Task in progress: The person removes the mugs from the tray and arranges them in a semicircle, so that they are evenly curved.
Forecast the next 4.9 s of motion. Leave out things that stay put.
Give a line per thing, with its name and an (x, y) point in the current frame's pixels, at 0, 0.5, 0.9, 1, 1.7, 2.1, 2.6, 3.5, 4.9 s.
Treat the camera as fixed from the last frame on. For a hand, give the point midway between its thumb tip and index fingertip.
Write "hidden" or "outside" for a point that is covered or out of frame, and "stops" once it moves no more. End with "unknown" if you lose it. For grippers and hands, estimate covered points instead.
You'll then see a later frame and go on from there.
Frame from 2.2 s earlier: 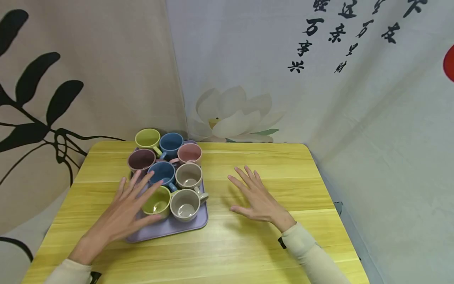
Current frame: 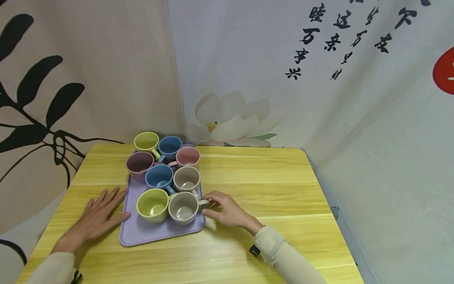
pale gray mug: (183, 209) (186, 209) (189, 214) (195, 214) (229, 201) (243, 194) (257, 188) (292, 183) (320, 188)
right hand: (198, 206) (199, 214) (205, 219) (209, 220) (239, 212) (250, 206) (263, 201) (292, 197) (302, 196)

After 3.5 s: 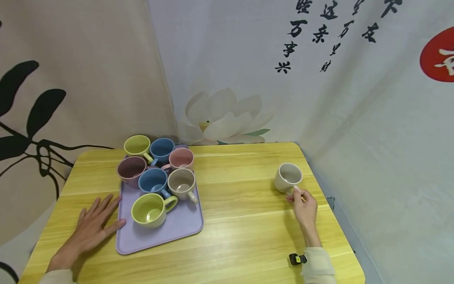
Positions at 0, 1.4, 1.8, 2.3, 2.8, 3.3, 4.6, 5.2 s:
pale gray mug: (288, 177) (315, 181) stops
right hand: (289, 192) (298, 190) (297, 189) (304, 189) (286, 180) (237, 181) (185, 201) (188, 201)

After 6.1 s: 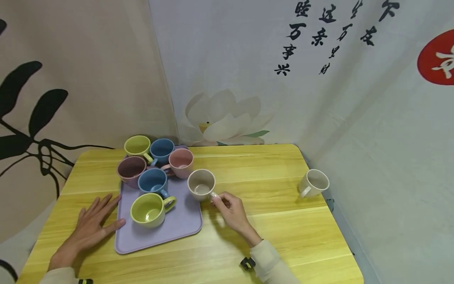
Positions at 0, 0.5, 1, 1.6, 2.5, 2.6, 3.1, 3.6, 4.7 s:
beige mug: (201, 185) (236, 175) (265, 167) (285, 163) (297, 163) stops
right hand: (209, 200) (239, 191) (261, 182) (276, 175) (284, 173) stops

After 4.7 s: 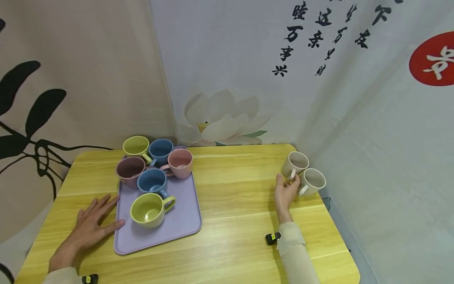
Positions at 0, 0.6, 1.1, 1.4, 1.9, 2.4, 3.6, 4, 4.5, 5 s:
yellow-green mug: (148, 211) (148, 211) (148, 211) (148, 211) (148, 211) (148, 211) (147, 216) (147, 215) (148, 217) (159, 216)
right hand: (283, 173) (262, 171) (214, 179) (187, 192) (169, 202) (167, 206) (165, 221) (164, 223) (164, 228) (175, 228)

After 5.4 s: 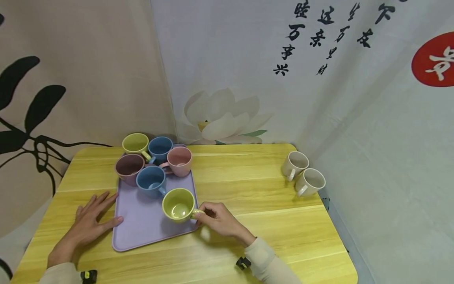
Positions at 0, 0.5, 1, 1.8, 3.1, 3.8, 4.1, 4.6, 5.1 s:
yellow-green mug: (179, 205) (203, 188) (228, 173) (254, 159) (275, 151) stops
right hand: (192, 218) (211, 202) (229, 188) (250, 173) (268, 162) (272, 161) (271, 162) (272, 164) (260, 167)

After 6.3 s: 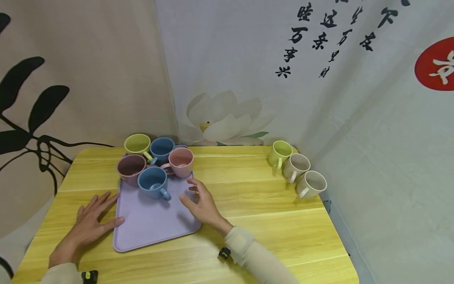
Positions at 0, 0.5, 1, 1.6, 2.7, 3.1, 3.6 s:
blue mug: (152, 182) (152, 182) (153, 182) (155, 185) (195, 186) (217, 175) (234, 165)
right hand: (181, 187) (163, 198) (159, 199) (161, 200) (203, 201) (222, 190) (236, 180)

